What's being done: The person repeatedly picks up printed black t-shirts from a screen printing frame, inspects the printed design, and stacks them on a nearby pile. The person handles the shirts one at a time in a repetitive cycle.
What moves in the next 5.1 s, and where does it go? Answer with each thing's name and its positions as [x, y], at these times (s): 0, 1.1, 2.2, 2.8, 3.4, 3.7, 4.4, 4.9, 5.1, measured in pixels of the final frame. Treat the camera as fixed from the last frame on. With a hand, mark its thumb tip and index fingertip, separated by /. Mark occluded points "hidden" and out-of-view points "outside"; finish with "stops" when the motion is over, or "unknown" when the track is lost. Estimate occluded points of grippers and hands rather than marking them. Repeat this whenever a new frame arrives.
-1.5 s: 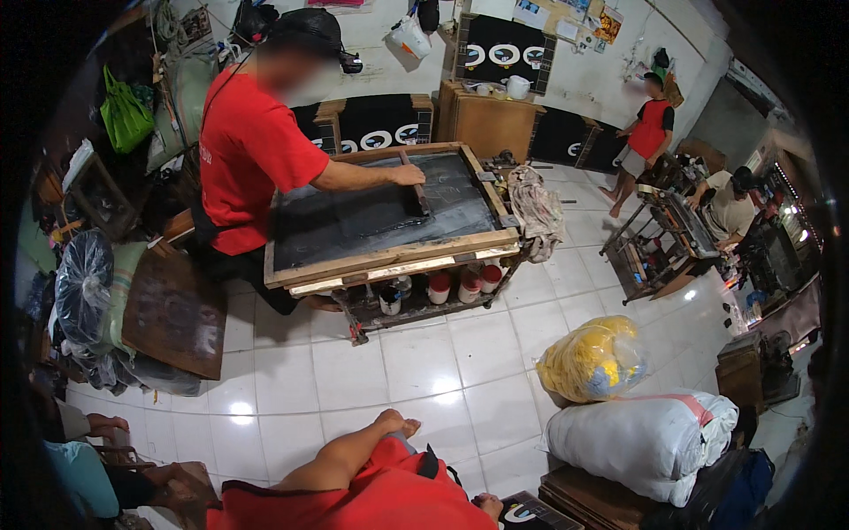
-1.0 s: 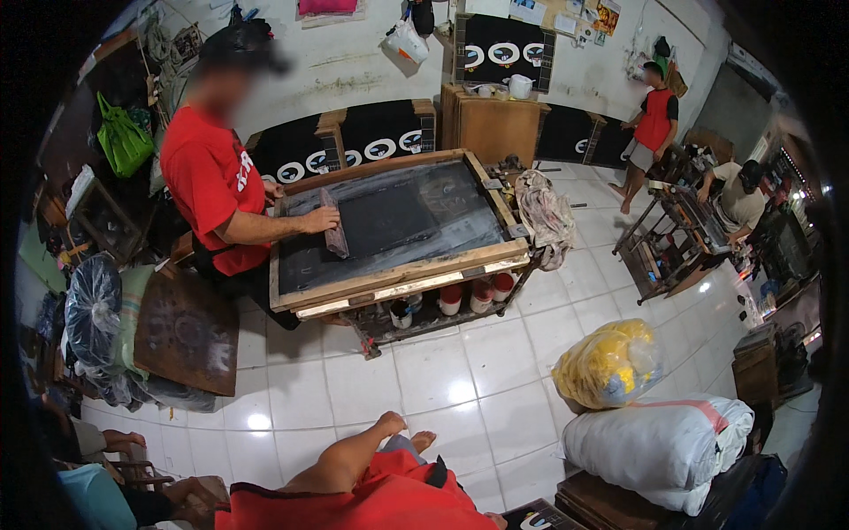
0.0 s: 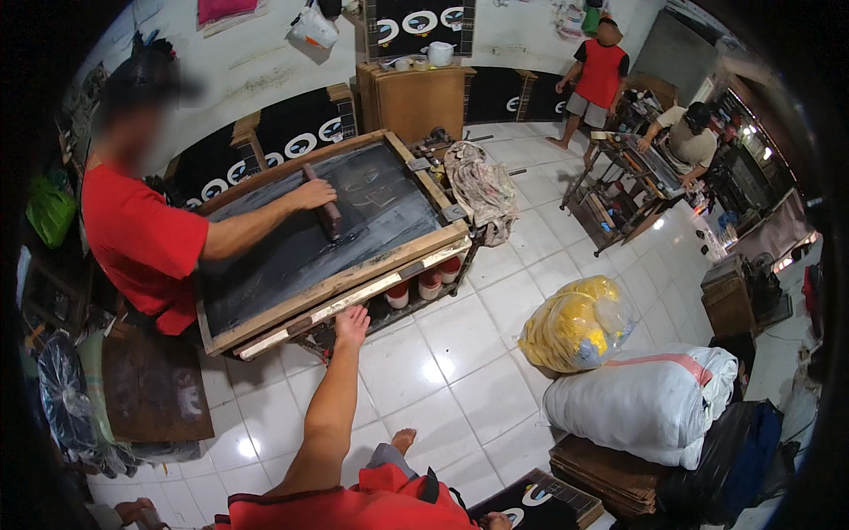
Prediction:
black cat-print t-shirt on a board: hidden [328, 278] [344, 497] outside outside outside outside outside outside
left hand: [352, 308]/[354, 305] [330, 292]/[337, 299] outside/[304, 511] outside [338, 471]/[339, 475] [302, 481]/[303, 480] [353, 525]/[351, 512] [341, 523]/[336, 507] [346, 523]/[341, 507]
right hand: [490, 517]/[490, 514] [493, 509]/[490, 509] [581, 485]/[590, 471] unknown

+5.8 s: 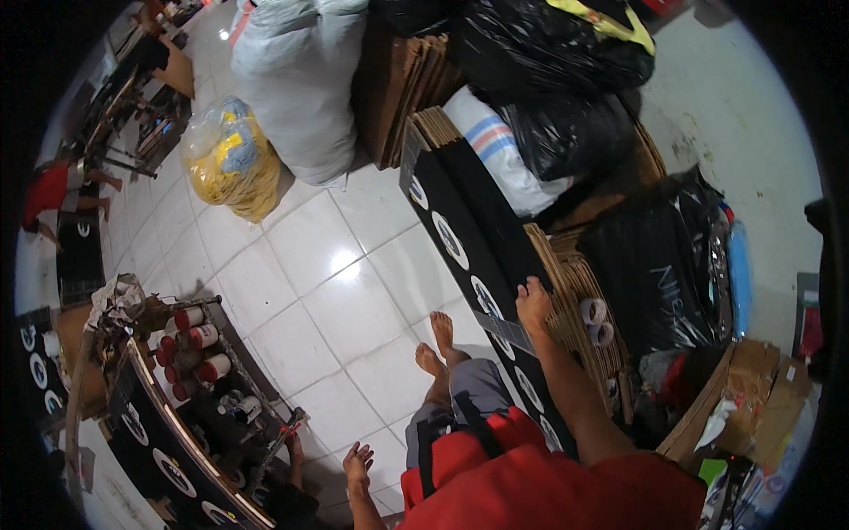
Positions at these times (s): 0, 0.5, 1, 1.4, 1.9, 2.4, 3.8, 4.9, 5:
left hand: [366, 449]/[357, 443] [322, 434]/[319, 426] [330, 454]/[331, 450] [366, 429]/[368, 425] [356, 388]/[356, 380] [437, 423]/[440, 424] [398, 404]/[401, 405] [404, 404]/[406, 403] [407, 404]/[408, 403]
right hand: [522, 291]/[529, 282] [528, 340]/[533, 329] [528, 341]/[532, 330] [520, 379]/[525, 371] [500, 313]/[503, 311] [465, 267]/[468, 271] [442, 273]/[442, 276] stops

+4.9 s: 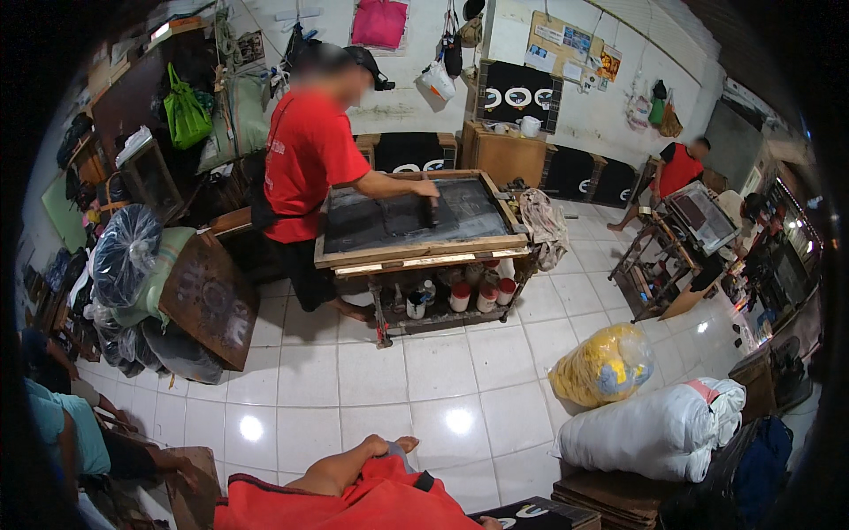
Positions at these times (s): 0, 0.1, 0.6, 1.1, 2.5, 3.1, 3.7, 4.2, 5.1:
black cat-print t-shirt on a board: hidden hidden hidden hidden hidden [408, 259] [413, 218] [416, 195] [455, 337]
left hand: [388, 454]/[383, 453] [386, 455]/[383, 454] [387, 454]/[385, 455] [383, 453]/[380, 452] [422, 368]/[422, 368] [421, 258]/[423, 262] [421, 244]/[422, 252] [424, 225]/[422, 226] [341, 394]/[354, 382]
right hand: [481, 518]/[479, 518] [480, 519]/[478, 518] [474, 522]/[473, 523] [473, 519]/[473, 520] [493, 479]/[491, 477] [505, 474]/[506, 472] [504, 461]/[506, 460] [508, 477]/[508, 475] [671, 371]/[689, 357]

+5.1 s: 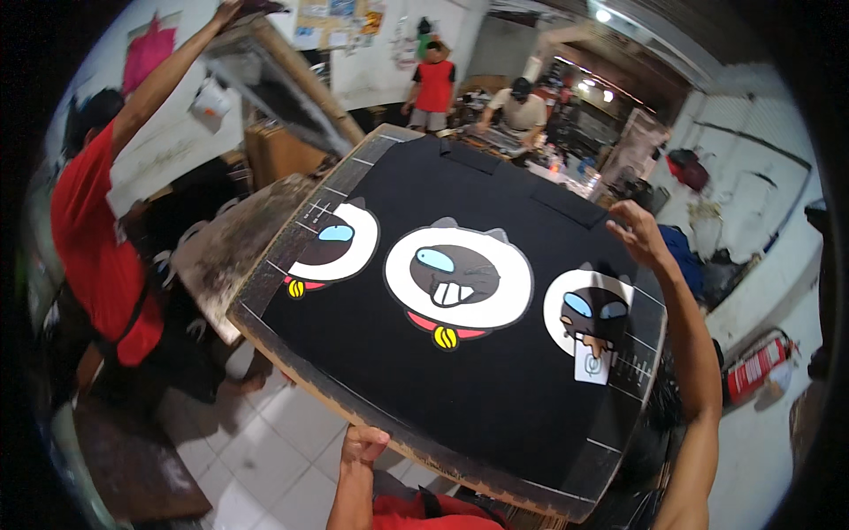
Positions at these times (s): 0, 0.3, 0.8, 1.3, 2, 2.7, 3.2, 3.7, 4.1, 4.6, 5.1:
black cat-print t-shirt on a board: [455, 298] [521, 286] [558, 294] [510, 424] [502, 529] [501, 529] outside [511, 528] [518, 489] [518, 489] hidden
left hand: [378, 434]/[378, 414] [385, 400]/[399, 363] [420, 370]/[429, 362] [335, 426]/[333, 426] [351, 450]/[350, 442] [338, 469]/[338, 457] [331, 474]/[330, 465] [345, 470]/[343, 458] [347, 477]/[349, 474] [375, 443]/[372, 440] [410, 386]/[405, 383]
right hand: [612, 225]/[615, 212] [655, 207]/[664, 185] [659, 251]/[661, 248] [503, 472]/[505, 466] outside outside outside outside [490, 514]/[496, 510] [500, 497]/[499, 500] [508, 424]/[506, 425]

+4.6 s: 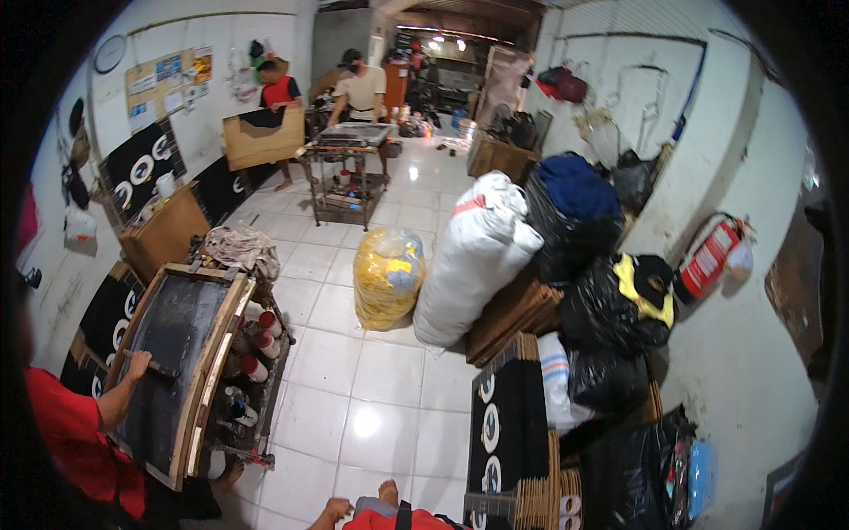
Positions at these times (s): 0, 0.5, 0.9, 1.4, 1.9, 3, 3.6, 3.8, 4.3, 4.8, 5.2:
black cat-print t-shirt on a board: hidden hidden hidden hidden hidden hidden hidden hidden hidden [191, 367] [161, 354]
left hand: [350, 513]/[348, 510] [364, 463]/[360, 458] [386, 514]/[387, 520] [394, 496]/[391, 500] [375, 473]/[375, 476] [336, 463]/[334, 461] [228, 378]/[225, 384] [223, 384]/[222, 392] [212, 389]/[218, 392] [195, 374]/[196, 375] [203, 391]/[200, 391]
right hand: outside [472, 473]/[471, 474] [493, 434]/[492, 435] [476, 416]/[475, 417] [475, 410]/[474, 413] [475, 415]/[473, 417] [433, 394]/[431, 393] [436, 397]/[435, 396] [437, 386]/[437, 385] [439, 384]/[438, 382] [427, 369]/[427, 369]

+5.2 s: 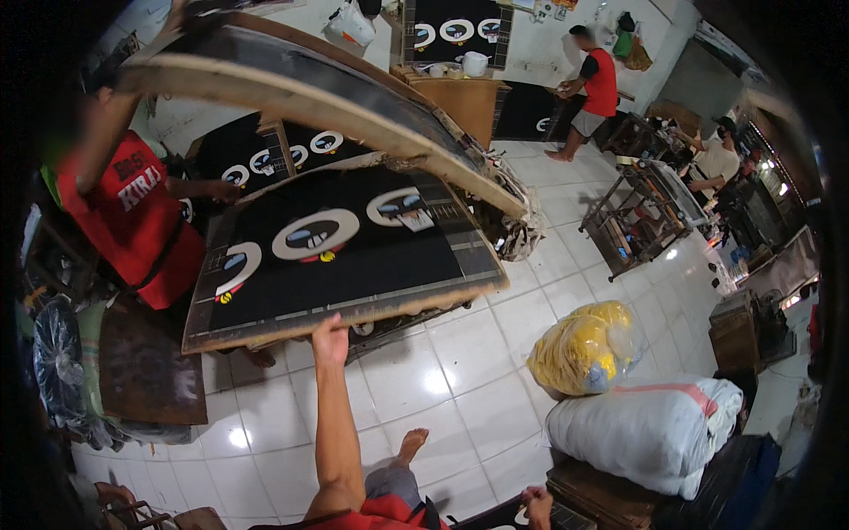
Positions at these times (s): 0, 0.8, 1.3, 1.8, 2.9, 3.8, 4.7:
black cat-print t-shirt on a board: [322, 248] outside outside outside outside outside outside
left hand: [335, 317]/[332, 313] outside outside outside outside outside outside
right hand: [527, 494]/[527, 493] [696, 527]/[714, 511] unknown

